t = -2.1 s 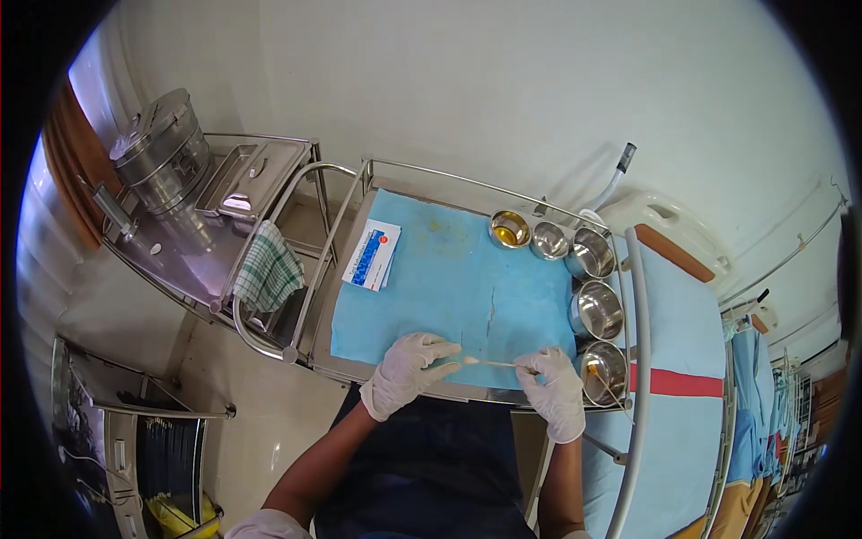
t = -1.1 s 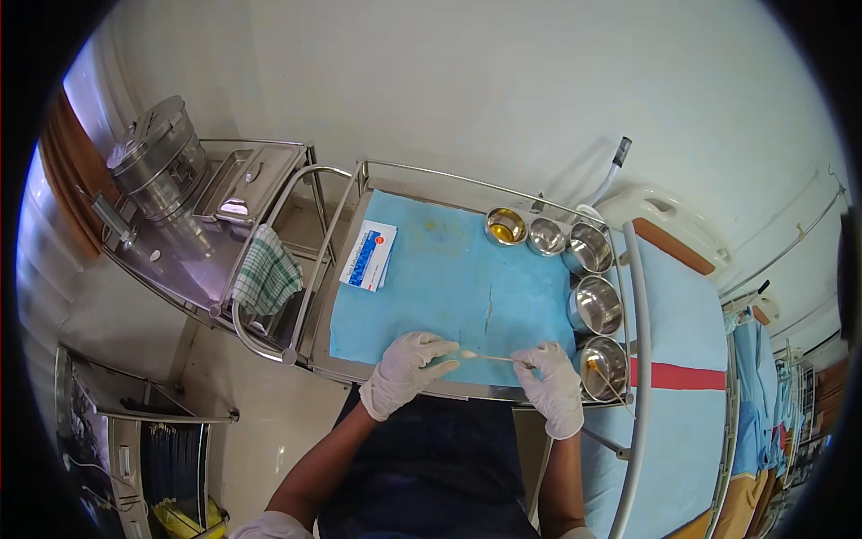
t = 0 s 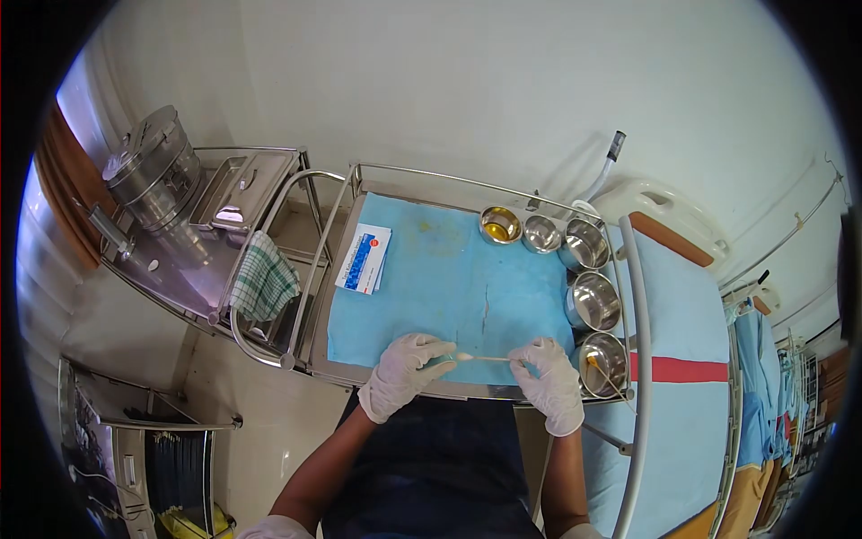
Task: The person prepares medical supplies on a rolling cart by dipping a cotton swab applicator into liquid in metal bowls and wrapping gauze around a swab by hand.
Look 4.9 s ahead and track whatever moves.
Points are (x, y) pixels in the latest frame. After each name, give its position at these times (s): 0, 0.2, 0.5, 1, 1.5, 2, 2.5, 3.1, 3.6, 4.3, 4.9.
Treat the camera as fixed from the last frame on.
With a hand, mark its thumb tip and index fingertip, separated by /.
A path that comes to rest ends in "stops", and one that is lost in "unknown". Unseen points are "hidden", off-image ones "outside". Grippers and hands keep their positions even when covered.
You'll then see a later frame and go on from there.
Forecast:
white-tipped cotton swab: (492, 358) (494, 355) (489, 359) (486, 361) (487, 361) (482, 359) (516, 331) stops
clear glass slide: (458, 356) (458, 356) (456, 356) (453, 357) (450, 355) (447, 351) (443, 344) (431, 297) (421, 232) hidden hidden
left hand: (450, 366)/(453, 346) (450, 364)/(452, 345) (446, 365)/(451, 345) (444, 366)/(448, 346) (445, 365)/(448, 344) (442, 359)/(445, 340) (440, 353)/(442, 336) (430, 305)/(429, 292) (425, 246)/(419, 230) (437, 249)/(442, 231) (586, 438)/(586, 435)
right hand: (519, 365)/(516, 359) (523, 363)/(520, 359) (518, 366)/(515, 361) (515, 366)/(512, 363) (516, 364)/(516, 364) (511, 368)/(510, 366) (534, 353)/(533, 347) (532, 351)/(531, 343) stops

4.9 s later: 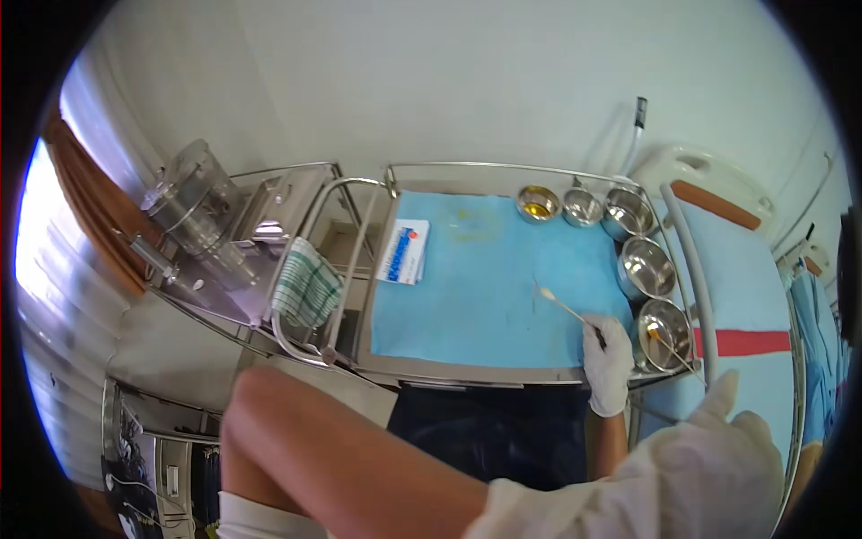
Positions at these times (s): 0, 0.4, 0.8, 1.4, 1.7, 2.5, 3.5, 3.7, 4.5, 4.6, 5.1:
white-tipped cotton swab: (568, 310) (565, 310) (564, 308) (575, 304) (576, 304) (668, 291) stops
orange-tipped cotton swab: (672, 352) (672, 352) (672, 352) (672, 352) (672, 352) (672, 352) (670, 330) (593, 321) (548, 310) (545, 310) (535, 317)
clear glass slide: hidden hidden (547, 352) hidden hidden (520, 341) (512, 320) (512, 310) (505, 307) stops
left hand: (651, 408)/(650, 408) (626, 394)/(641, 381) (507, 307)/(514, 297) (550, 371)/(559, 346) (549, 380)/(558, 361) (516, 352)/(518, 340) (499, 311)/(498, 308) (502, 303)/(500, 301) stops
right hand: (589, 329)/(587, 319) (584, 332)/(584, 321) (587, 330)/(586, 319) (594, 328)/(594, 318) (594, 328)/(593, 318) (682, 297)/(686, 283) (683, 350)/(681, 335) (614, 348)/(607, 333) (567, 330)/(561, 315) stops

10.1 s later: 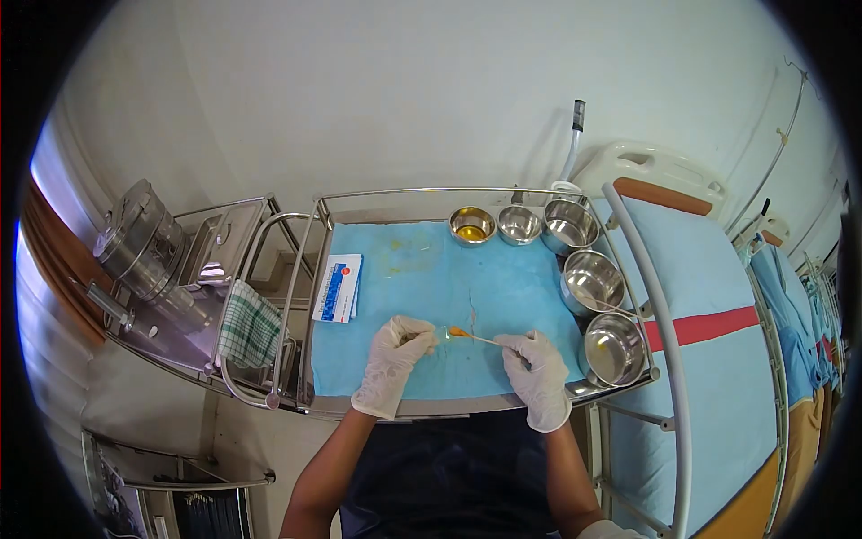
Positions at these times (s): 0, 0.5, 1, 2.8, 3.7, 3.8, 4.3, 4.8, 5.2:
orange-tipped cotton swab: (482, 340) (478, 343) (477, 339) (479, 330) (626, 363) stops
clear glass slide: (446, 334) (447, 335) (445, 337) hidden (438, 334) (441, 336) (486, 354) (496, 350) (494, 357)
right hand: (510, 351)/(501, 339) (506, 353)/(496, 342) (506, 351)/(497, 339) (503, 346)/(498, 331) (651, 371)/(650, 367) (652, 364)/(652, 360) (526, 356)/(522, 352) (498, 346)/(501, 356) (495, 356)/(498, 362)

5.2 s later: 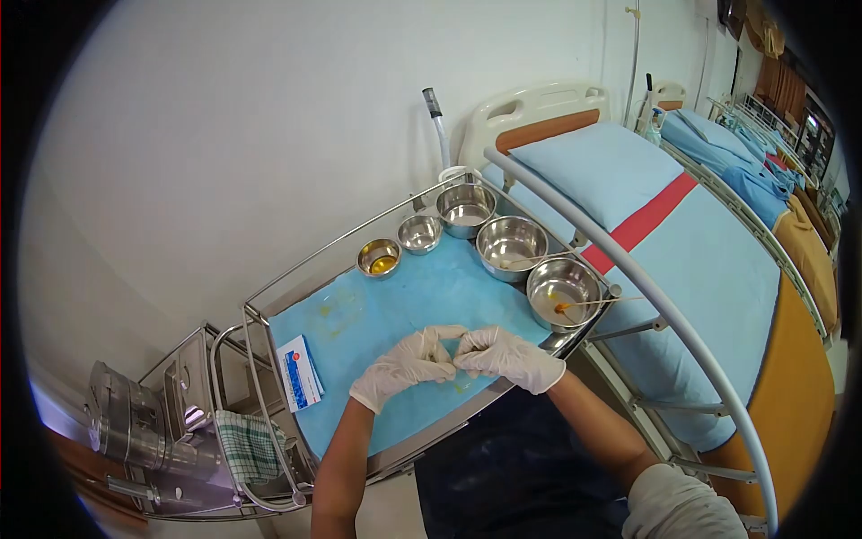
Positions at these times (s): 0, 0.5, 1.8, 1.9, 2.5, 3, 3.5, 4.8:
white-tipped cotton swab: (535, 259) (535, 259) (535, 259) (535, 259) (535, 259) (535, 259) (530, 258) (452, 315)
clear glass slide: (458, 361) (468, 338) (454, 333) (453, 331) (453, 332) (451, 325) (452, 327) (429, 321)
left hand: (453, 373)/(466, 336) (456, 353)/(446, 312) (457, 344)/(451, 314) (457, 344)/(450, 313) (454, 343)/(448, 314) (451, 340)/(443, 314) (452, 341)/(444, 316) (432, 334)/(424, 310)
right hand: (457, 360)/(463, 364) (474, 323)/(482, 329) (474, 321)/(482, 329) (472, 323)/(481, 331) (474, 321)/(482, 331) (547, 244)/(552, 237) (551, 257)/(549, 253) (492, 325)/(477, 308)

